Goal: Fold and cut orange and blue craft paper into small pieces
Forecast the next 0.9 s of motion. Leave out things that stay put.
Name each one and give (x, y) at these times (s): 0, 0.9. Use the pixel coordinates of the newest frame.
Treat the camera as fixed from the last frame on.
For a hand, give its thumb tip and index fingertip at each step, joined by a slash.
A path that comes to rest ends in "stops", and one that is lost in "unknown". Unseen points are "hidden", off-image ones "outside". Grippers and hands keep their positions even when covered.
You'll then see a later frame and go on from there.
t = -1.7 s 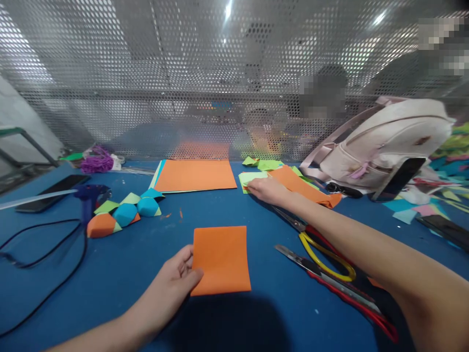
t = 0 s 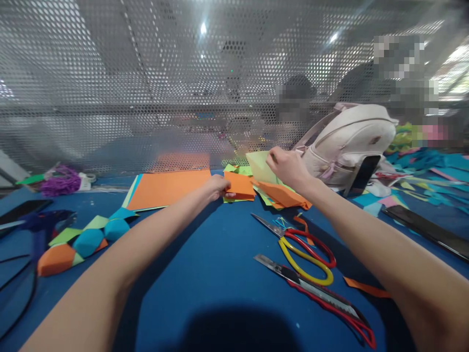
light green paper squares: (262, 167) (240, 178)
right hand: (271, 156)/(268, 159) (243, 174)/(241, 176)

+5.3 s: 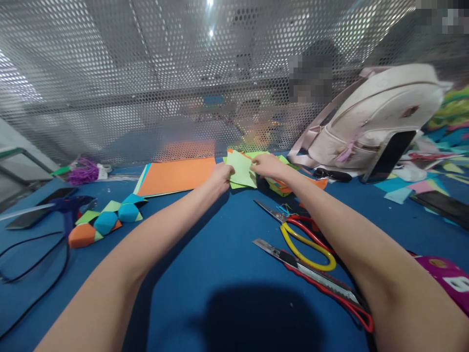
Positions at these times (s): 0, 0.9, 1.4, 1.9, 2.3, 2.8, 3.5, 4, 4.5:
small orange paper squares: hidden (222, 175) (207, 176) (210, 173) hidden hidden hidden hidden hidden
light green paper squares: hidden (205, 189) (208, 189) (208, 186) (208, 179) (219, 177) (228, 177) (233, 177) (229, 180)
large orange paper sheet: (178, 176) (178, 176) (178, 176) (178, 176) (178, 176) (178, 176) (178, 176) (178, 176) (168, 180)

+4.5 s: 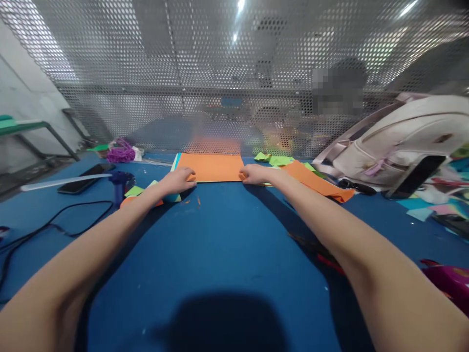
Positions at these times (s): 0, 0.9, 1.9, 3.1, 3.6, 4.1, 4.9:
large orange paper sheet: (210, 167) (207, 164) (212, 145) (210, 172) stops
large blue paper sheet: hidden (214, 177) (214, 167) (219, 232) (228, 259) (218, 241) (234, 261)
left hand: (195, 183)/(195, 175) (191, 178)/(189, 171) (187, 167)/(185, 161) (232, 305)/(234, 273) (218, 298)/(230, 297) (194, 274)/(207, 269) (203, 267)/(204, 255)
right hand: (238, 180)/(237, 175) (243, 171)/(244, 166) (235, 171)/(235, 164) (273, 283)/(255, 284) (278, 243)/(273, 245) (283, 289)/(263, 261) (250, 228)/(248, 213)

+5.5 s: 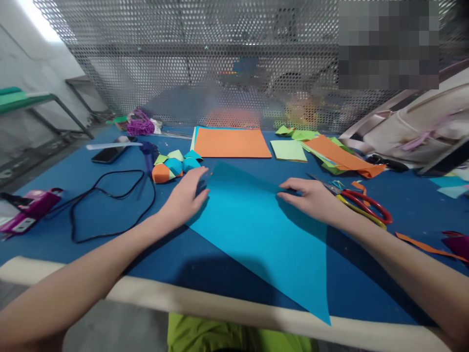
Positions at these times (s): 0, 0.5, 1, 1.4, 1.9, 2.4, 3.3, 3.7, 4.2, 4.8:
large blue paper sheet: (260, 227) (275, 246) (280, 255) (277, 251) (274, 254) (276, 253) (275, 254) (278, 258) (280, 257) (278, 251)
left hand: (208, 190)/(211, 173) (216, 202)/(221, 204) (205, 208)/(201, 213) (203, 200)/(206, 202) (198, 198)/(203, 201) (196, 198)/(202, 202) (193, 200)/(198, 203) (196, 200)/(198, 206) (197, 200)/(198, 205) (200, 196)/(199, 199)
right hand: (278, 194)/(278, 197) (271, 204)/(262, 200) (275, 220)/(266, 215) (278, 226)/(254, 218) (274, 236)/(252, 230) (269, 253)/(247, 247) (270, 253)/(246, 250) (270, 257)/(249, 252) (270, 257)/(249, 254) (264, 252)/(251, 249)

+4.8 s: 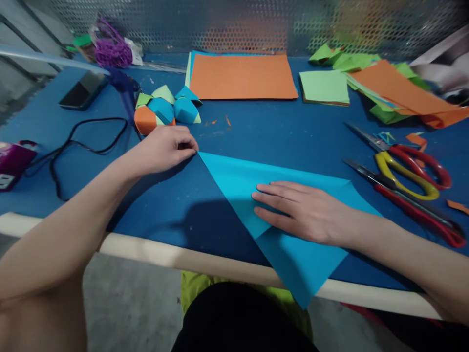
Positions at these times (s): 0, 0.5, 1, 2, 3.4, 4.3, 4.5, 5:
left hand: (195, 150)/(195, 156) (190, 146)/(194, 151) (192, 146)/(195, 152) (196, 147)/(196, 150) (197, 147)/(196, 150) (242, 207)/(243, 178) (242, 206)/(239, 175) (238, 202)/(230, 175)
right hand: (272, 216)/(256, 211) (270, 210)/(250, 207) (272, 214)/(250, 211) (272, 221)/(254, 215) (273, 226)/(252, 215) (275, 222)/(250, 217) stops

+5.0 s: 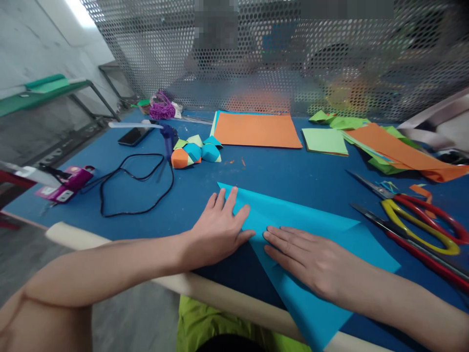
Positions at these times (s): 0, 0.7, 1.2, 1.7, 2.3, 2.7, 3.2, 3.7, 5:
left hand: (252, 235)/(245, 207) (250, 232)/(242, 207) (250, 233)/(242, 208) (250, 232)/(242, 207) (249, 232)/(241, 206) (250, 229)/(241, 205) (251, 243)/(242, 204) (255, 248)/(242, 206) (257, 256)/(247, 232)
right hand: (288, 259)/(263, 251) (287, 259)/(263, 251) (288, 260)/(262, 251) (288, 260)/(263, 251) (288, 259)/(264, 251) (287, 262)/(265, 248) (288, 264)/(265, 248) (294, 277)/(271, 261) (282, 229)/(276, 193)

